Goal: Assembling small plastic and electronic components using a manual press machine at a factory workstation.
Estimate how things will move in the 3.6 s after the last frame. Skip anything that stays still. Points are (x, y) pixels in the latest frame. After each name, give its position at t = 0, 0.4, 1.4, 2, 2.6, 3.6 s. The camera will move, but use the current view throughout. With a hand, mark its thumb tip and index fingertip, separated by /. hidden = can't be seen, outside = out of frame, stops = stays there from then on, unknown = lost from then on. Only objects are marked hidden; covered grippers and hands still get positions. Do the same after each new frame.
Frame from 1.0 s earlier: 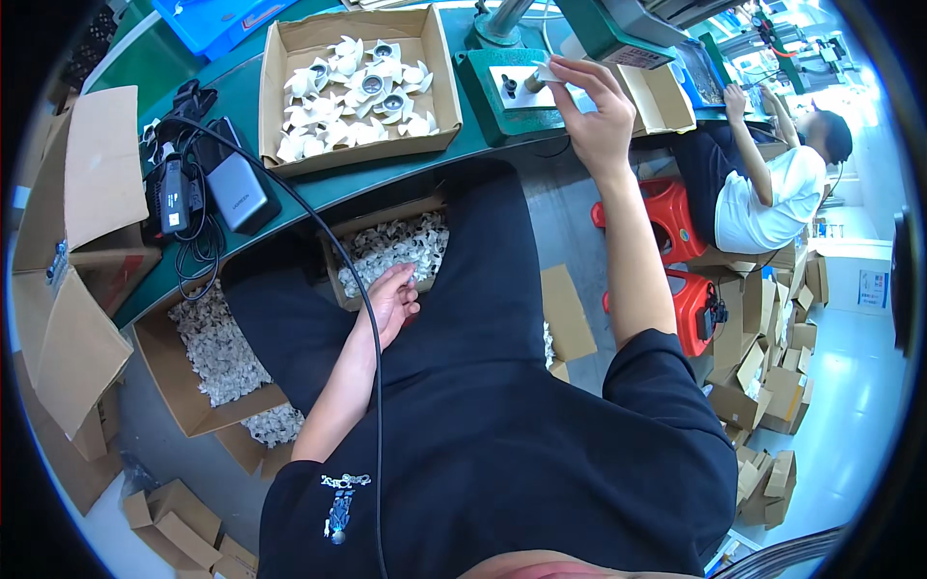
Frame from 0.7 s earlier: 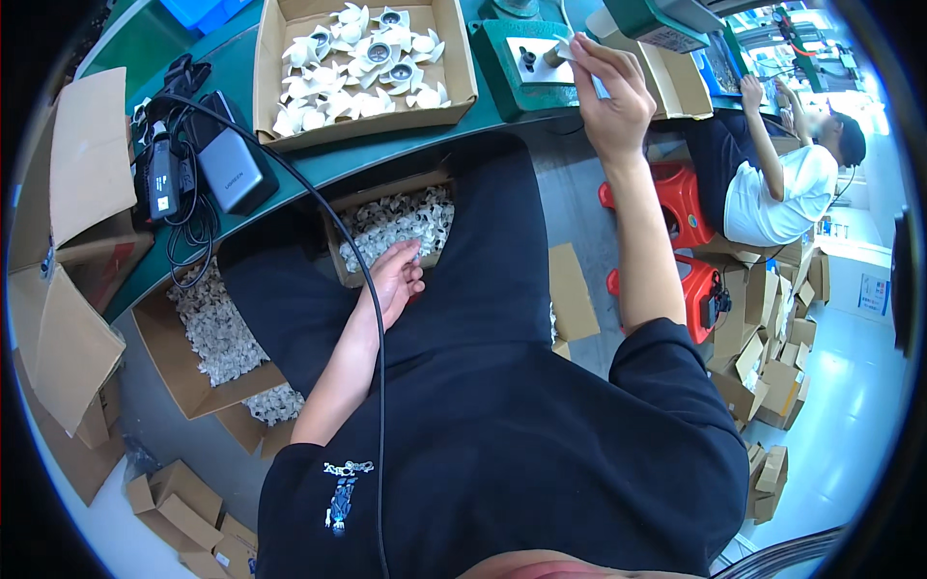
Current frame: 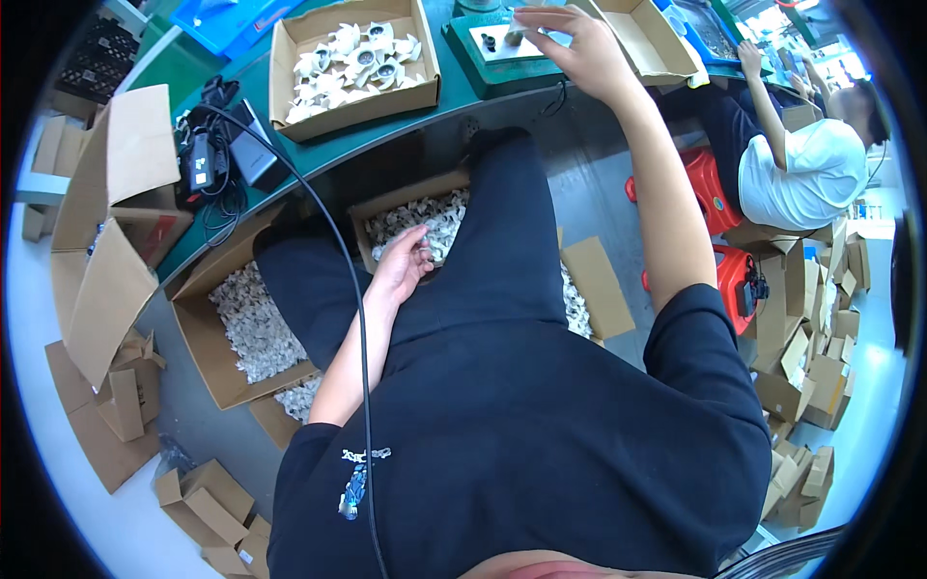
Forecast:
white plastic fan impeller: hidden hidden hidden hidden (441, 224) (542, 34)
small dark metal ring: hidden hidden (401, 242) (402, 243) (425, 232) (521, 26)
left hand: (421, 227)/(425, 228) (395, 239)/(401, 238) (391, 232)/(406, 232) (390, 233)/(406, 229) (419, 233)/(430, 194) (295, 242)/(309, 231)
right hand: (538, 27)/(524, 17) outside (551, 4)/outside (425, 46)/(430, 9) (429, 242)/(412, 221) (522, 32)/(537, 17)

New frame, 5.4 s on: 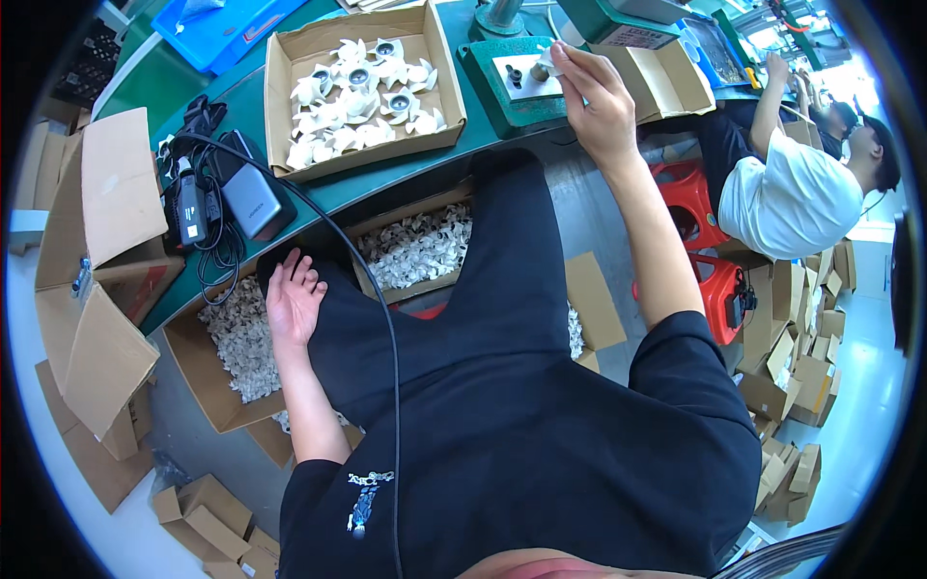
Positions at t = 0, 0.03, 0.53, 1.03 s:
left hand: (277, 267)/(296, 250) (278, 266)/(297, 248) (280, 265)/(298, 249) (286, 285)/(302, 264)
right hand: (562, 74)/(554, 48) (563, 75)/(555, 49) (573, 44)/(568, 48) (557, 66)/(564, 45)

